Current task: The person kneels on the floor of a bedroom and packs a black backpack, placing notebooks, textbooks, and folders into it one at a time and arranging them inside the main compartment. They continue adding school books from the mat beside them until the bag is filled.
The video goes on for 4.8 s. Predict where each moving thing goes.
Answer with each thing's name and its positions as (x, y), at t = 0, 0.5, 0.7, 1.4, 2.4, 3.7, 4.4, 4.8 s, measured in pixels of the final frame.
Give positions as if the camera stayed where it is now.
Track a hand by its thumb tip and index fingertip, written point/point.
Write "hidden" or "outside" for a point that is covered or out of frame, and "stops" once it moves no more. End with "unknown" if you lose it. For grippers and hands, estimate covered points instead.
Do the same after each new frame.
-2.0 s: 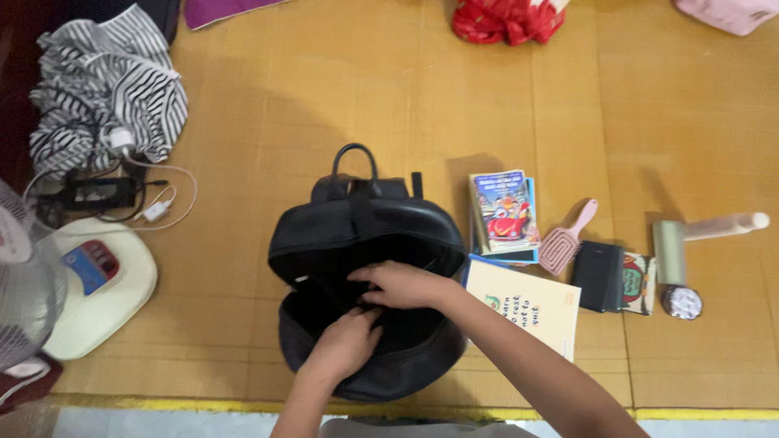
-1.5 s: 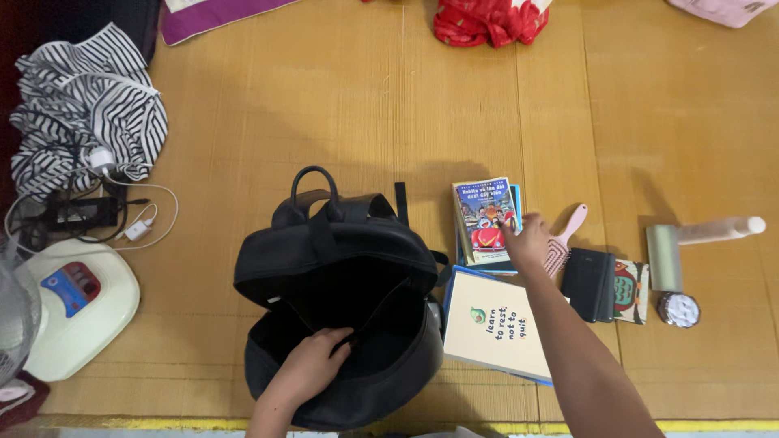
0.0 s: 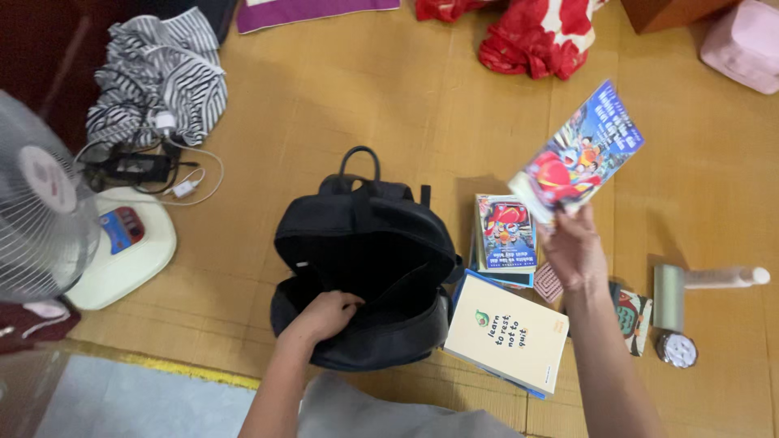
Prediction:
black backpack: (364, 270) (377, 268) (380, 268) (378, 269) (347, 274) (337, 286) (358, 275) (373, 268)
blue Doraemon comic book: (579, 152) (356, 262) (368, 254) hidden (359, 282) stops
blue Doraemon comic book: (506, 231) (506, 231) (506, 231) (506, 231) (498, 234) (512, 234) (378, 248) (345, 258)
left hand: (352, 307)/(360, 302) (359, 310)/(362, 300) (361, 307)/(362, 296) (363, 312)/(358, 309) (326, 298)/(329, 296) (316, 308)/(320, 300) (355, 319)/(362, 301) (366, 316)/(367, 294)
right hand: (562, 217)/(573, 192) (415, 263)/(385, 248) (426, 256)/(401, 238) (387, 285)/(370, 283) (522, 234)/(532, 231) (535, 254)/(543, 254) (437, 263)/(414, 239) (402, 259)/(366, 242)

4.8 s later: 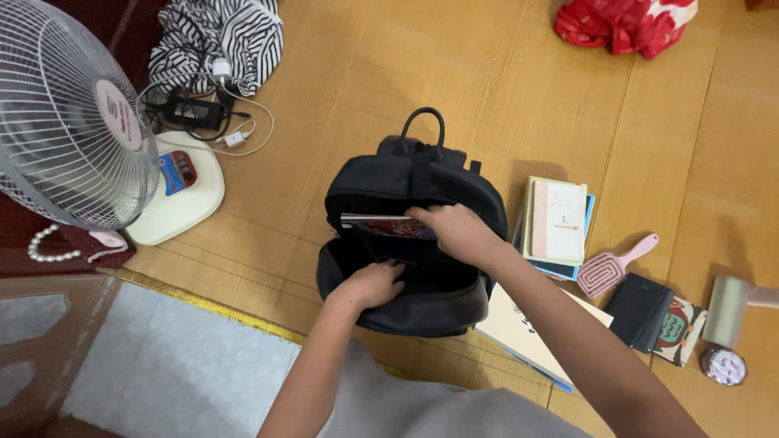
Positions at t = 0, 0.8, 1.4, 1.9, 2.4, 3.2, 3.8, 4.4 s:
black backpack: (411, 240) (415, 240) (402, 243) (380, 258) (369, 260) (400, 250) (397, 247) (400, 239)
blue Doraemon comic book: (387, 226) (397, 239) hidden hidden hidden hidden hidden hidden
left hand: (400, 286)/(402, 265) (404, 283)/(409, 277) (395, 283)/(400, 272) (369, 289)/(373, 273) (358, 291)/(360, 278) (377, 283)/(384, 274) (379, 276)/(391, 271) (381, 271)/(391, 265)
right hand: (446, 234)/(411, 212) (436, 250)/(419, 241) (486, 230)/(471, 218) (539, 231)/(583, 234) (515, 243)/(582, 242) (482, 183)/(483, 170) (406, 178)/(418, 158) (419, 152)/(423, 125)

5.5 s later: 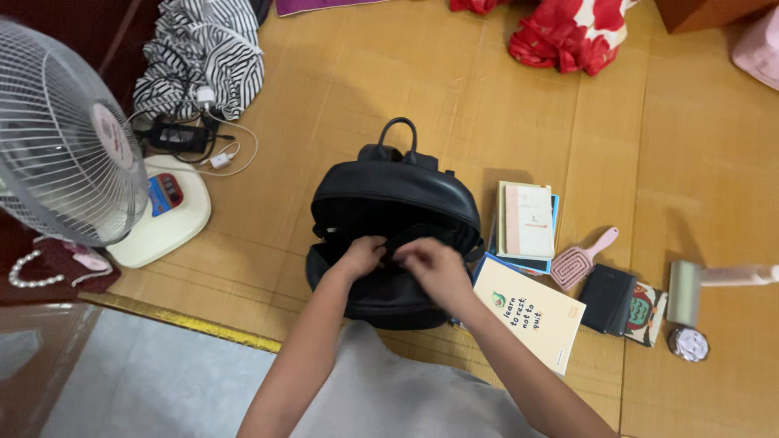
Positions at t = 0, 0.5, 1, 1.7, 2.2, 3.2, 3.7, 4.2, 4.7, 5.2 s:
black backpack: (394, 240) (400, 241) (399, 242) (397, 240) (396, 241) (401, 255) (403, 251) (409, 267) (416, 269) (394, 246)
left hand: (392, 246)/(396, 241) (398, 262)/(402, 254) (397, 265)/(404, 257) (392, 244)/(395, 236) (391, 246)/(400, 247) (371, 265)/(372, 241) (410, 291)/(403, 291) (419, 307)/(410, 301) (429, 337)/(420, 329) (413, 341)/(396, 316)
right hand: (407, 259)/(400, 254) (391, 216)/(403, 203) (389, 198)/(385, 197) (429, 231)/(437, 243) (401, 251)/(403, 247) (413, 212)/(409, 191) (397, 287)/(380, 279) (388, 283)/(377, 270) (389, 250)/(379, 238) (407, 246)/(395, 226)

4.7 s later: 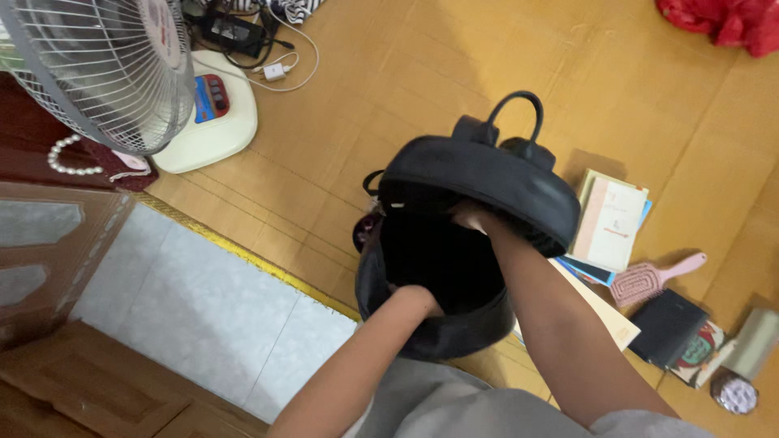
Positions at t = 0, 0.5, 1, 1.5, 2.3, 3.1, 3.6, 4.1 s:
black backpack: (463, 243) (458, 229) (455, 222) (458, 209) (419, 199) (411, 203) (441, 202) (447, 198)
small white and pink book: (610, 224) (610, 224) (610, 224) (610, 224) (610, 224) (590, 222) (603, 226) (643, 237)
left hand: (458, 316)/(449, 303) (457, 341)/(440, 304) (413, 272)/(425, 272) (375, 232)/(380, 233) (359, 223)/(363, 216) (366, 218)/(368, 217) (390, 221)/(395, 219) (394, 220)/(399, 204)
right hand: (439, 216)/(430, 199) (474, 235)/(467, 208) (522, 150)/(533, 138) (561, 190)/(583, 165) (585, 237)/(615, 237) (557, 244)/(605, 262) (583, 244)/(639, 257) (648, 259)/(675, 261)

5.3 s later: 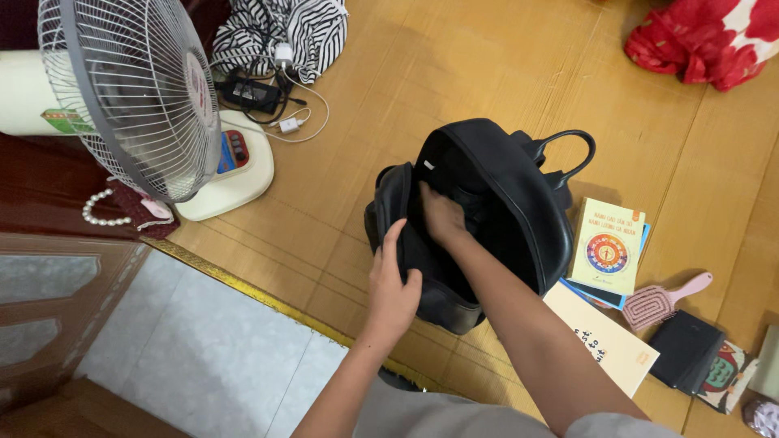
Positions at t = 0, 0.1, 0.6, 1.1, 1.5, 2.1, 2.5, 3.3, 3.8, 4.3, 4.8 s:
black backpack: (469, 225) (469, 225) (469, 226) (469, 226) (466, 224) (440, 230) (435, 228) (442, 228) (442, 230) (449, 228) (459, 225)
small white and pink book: (440, 213) (425, 209) (427, 194) (429, 214) (446, 233) (452, 238) stops
cream book with a colorful wheel: (606, 247) (606, 247) (606, 247) (606, 247) (606, 247) (606, 247) (606, 247) (617, 242) (617, 243) (628, 244) (721, 236)
left hand: (412, 271)/(399, 218) (413, 270)/(400, 218) (409, 272)/(400, 219) (407, 271)/(397, 220) (402, 270)/(394, 220) (381, 277)/(370, 228) (377, 278)/(369, 230) (384, 276)/(374, 228) (383, 279)/(374, 232) (388, 277)/(378, 233) (392, 272)/(386, 227)
right hand: (426, 210)/(423, 186) (427, 222)/(436, 201) (442, 208)/(439, 202) (446, 215)/(445, 209) (453, 239)/(460, 222) (613, 254)/(644, 265) (568, 272)/(626, 286) (573, 267)/(624, 270) (554, 272)/(606, 259) (621, 285)/(625, 271) (743, 295)/(739, 292)

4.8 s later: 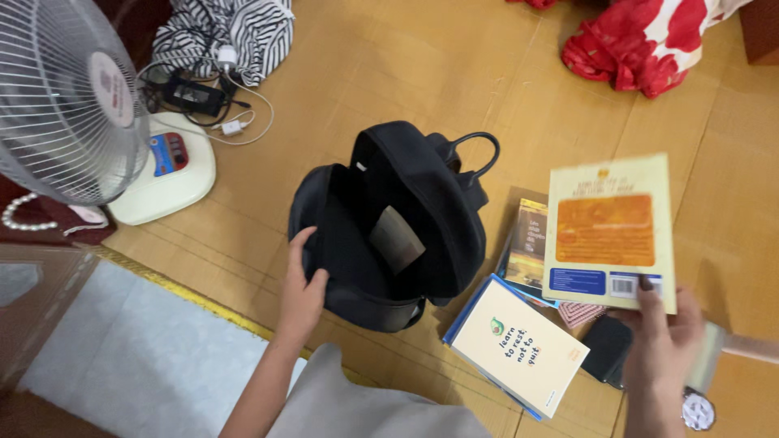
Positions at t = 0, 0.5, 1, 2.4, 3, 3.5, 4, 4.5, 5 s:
black backpack: (387, 226) (385, 226) (394, 227) (381, 229) (360, 232) (361, 230) (369, 227) (369, 227) (377, 227)
cream book with a colorful wheel: (610, 234) (415, 251) (392, 242) stops
brown and yellow book: (528, 243) (528, 243) (528, 243) (528, 243) (533, 245) (531, 248) (534, 244) (545, 242) (639, 199)
left hand: (319, 274)/(313, 229) (326, 272)/(316, 226) (330, 273)/(318, 227) (312, 278)/(307, 233) (292, 284)/(283, 241) (295, 280)/(287, 237) (295, 281)/(287, 236) (299, 280)/(291, 235) (310, 275)/(303, 232)
right hand: (647, 291)/(645, 288) (445, 229)/(459, 206) (391, 222)/(394, 207) (556, 213)/(557, 202) (487, 278)/(543, 275) (519, 295)/(552, 273) (489, 278)/(539, 261) (532, 282)/(540, 274) (673, 271)/(670, 252)

